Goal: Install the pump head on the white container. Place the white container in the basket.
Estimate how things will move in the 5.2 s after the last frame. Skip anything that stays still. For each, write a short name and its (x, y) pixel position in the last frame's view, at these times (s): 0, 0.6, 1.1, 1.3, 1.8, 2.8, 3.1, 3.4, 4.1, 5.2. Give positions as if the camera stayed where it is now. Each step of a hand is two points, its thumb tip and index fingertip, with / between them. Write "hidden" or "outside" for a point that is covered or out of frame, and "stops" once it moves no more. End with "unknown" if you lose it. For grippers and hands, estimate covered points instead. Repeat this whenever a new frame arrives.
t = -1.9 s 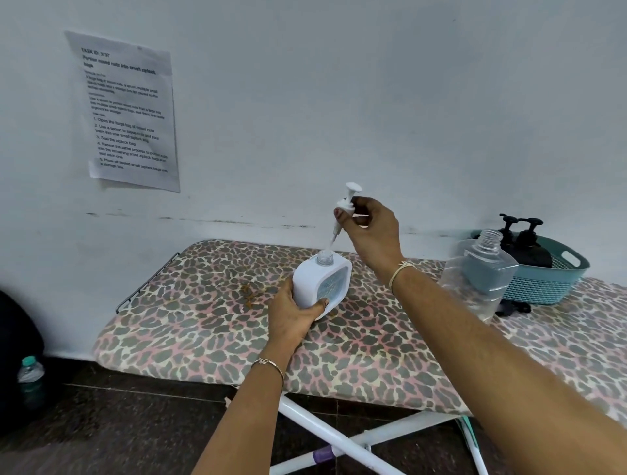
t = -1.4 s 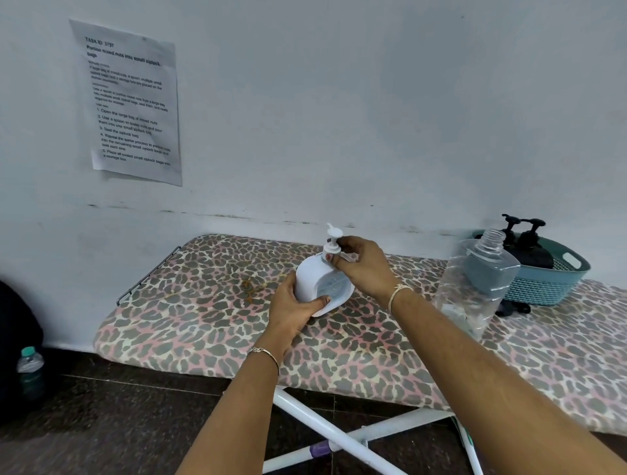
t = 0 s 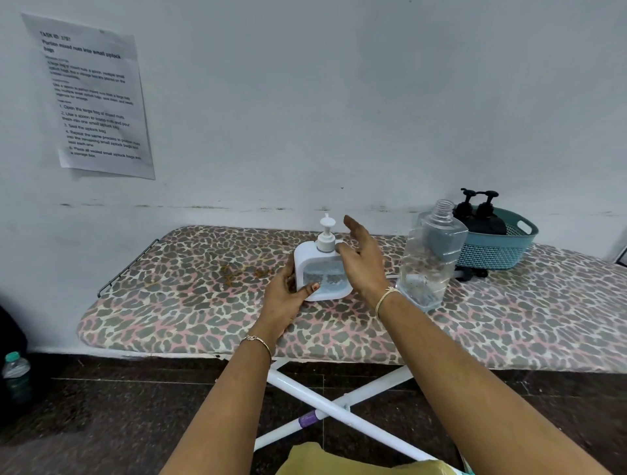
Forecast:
white square dispenser container: (322, 271) (321, 271) (323, 271) (323, 272) (324, 271) (324, 272) (331, 277) (358, 288) (571, 269) (522, 201)
white pump head: (326, 236) (325, 236) (326, 235) (326, 235) (326, 235) (327, 235) (332, 241) (362, 243) (594, 212) (533, 171)
left hand: (319, 285)/(297, 257) (318, 285)/(300, 262) (318, 285)/(302, 261) (318, 286)/(301, 262) (318, 285)/(303, 265) (321, 286)/(304, 266) (321, 293)/(309, 274) (345, 302)/(337, 280) (526, 310)/(493, 272) (472, 229)/(441, 220)
right hand: (337, 242)/(341, 218) (318, 238)/(319, 223) (315, 239)/(317, 231) (312, 240)/(322, 232) (319, 242)/(324, 232) (322, 241)/(330, 228) (330, 274)/(345, 243) (370, 289)/(377, 259) (575, 264)/(604, 248) (516, 199)/(544, 199)

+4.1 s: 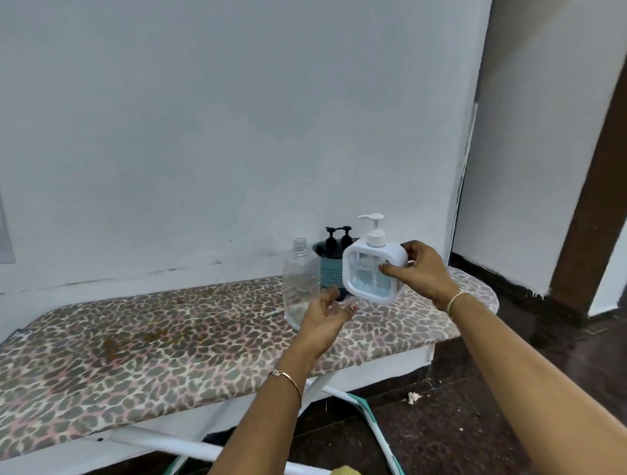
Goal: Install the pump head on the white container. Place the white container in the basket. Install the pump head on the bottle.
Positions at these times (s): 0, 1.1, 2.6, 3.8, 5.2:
white square dispenser container: (374, 272) (364, 233) (363, 250) stops
white pump head: (376, 232) (366, 210) (362, 236) stops
clear plastic bottle: (302, 284) (302, 284) (302, 284) (301, 286) (255, 298)
black pump head with long tube: (347, 293) (347, 293) (347, 293) (342, 296) (354, 254)
left hand: (357, 308)/(339, 286) (338, 257)/(316, 254) (340, 257)/(315, 253) (291, 285)/(278, 275) (271, 300)/(240, 273)
right hand: (380, 269)/(395, 254) (361, 229)/(379, 226) (370, 244)/(376, 245) (350, 302)/(348, 291) (338, 254)/(361, 252)

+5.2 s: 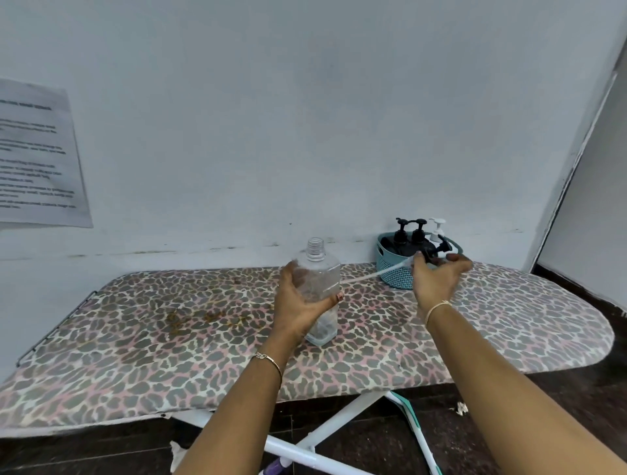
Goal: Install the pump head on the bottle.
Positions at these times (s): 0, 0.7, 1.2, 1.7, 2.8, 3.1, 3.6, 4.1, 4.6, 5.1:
clear plastic bottle: (317, 292) (324, 292) (322, 292) (329, 289) (348, 271) (350, 275) stops
black pump head with long tube: (430, 253) (451, 153) (416, 145) (340, 200) (351, 234) stops
left hand: (340, 300)/(306, 264) (344, 295)/(304, 254) (337, 280)/(306, 256) (350, 296)/(313, 257) (367, 257)/(349, 230) (371, 255)/(352, 238) (368, 253)/(345, 239) stops
right hand: (419, 254)/(447, 255) (433, 161)/(439, 156) (403, 155)/(408, 143) (334, 215)/(333, 203) (351, 234)/(353, 219) (346, 229)/(355, 224) (359, 233)/(369, 203) (347, 226)/(356, 215) (346, 226)/(356, 216) (346, 225)/(350, 221)

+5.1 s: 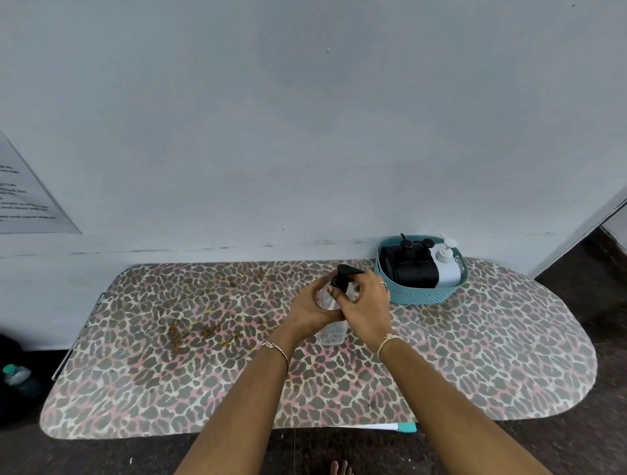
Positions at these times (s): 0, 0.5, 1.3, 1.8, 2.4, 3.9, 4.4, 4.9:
left hand: (351, 314)/(337, 275) (353, 312)/(336, 275) (355, 311)/(338, 275) (352, 308)/(333, 272) (348, 314)/(336, 275) (355, 312)/(335, 273) (358, 314)/(330, 271) (342, 325)/(326, 269)
right hand: (331, 285)/(338, 274) (326, 289)/(341, 272) (337, 285)/(337, 273) (339, 284)/(336, 271) (334, 290)/(332, 271) (339, 292)/(341, 282) (336, 287)/(338, 276) (330, 299)/(344, 272)

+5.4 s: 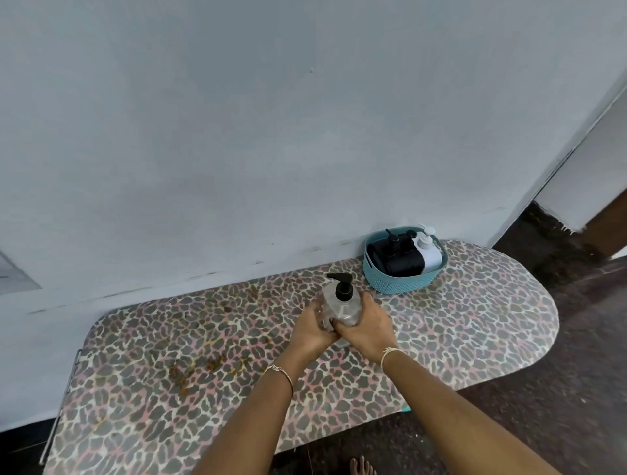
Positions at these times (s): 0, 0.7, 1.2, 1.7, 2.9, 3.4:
clear plastic bottle: (341, 308) (487, 269) (475, 233) (463, 233) (457, 232) (457, 232)
black pump head with long tube: (344, 286) (513, 239) (486, 207) (467, 210) (460, 208) (460, 207)
teal plastic basket: (405, 262) (404, 260) (398, 263) (395, 264) stops
left hand: (344, 334)/(334, 300) (412, 288)/(387, 267) (402, 270)/(377, 276) (394, 280)/(383, 273) (385, 282)/(375, 272) (383, 273)/(374, 273)
right hand: (331, 320)/(353, 300) (482, 266)/(511, 250) (470, 231)/(487, 217) (456, 232)/(471, 219) (449, 230)/(464, 218) (451, 242)/(468, 230)

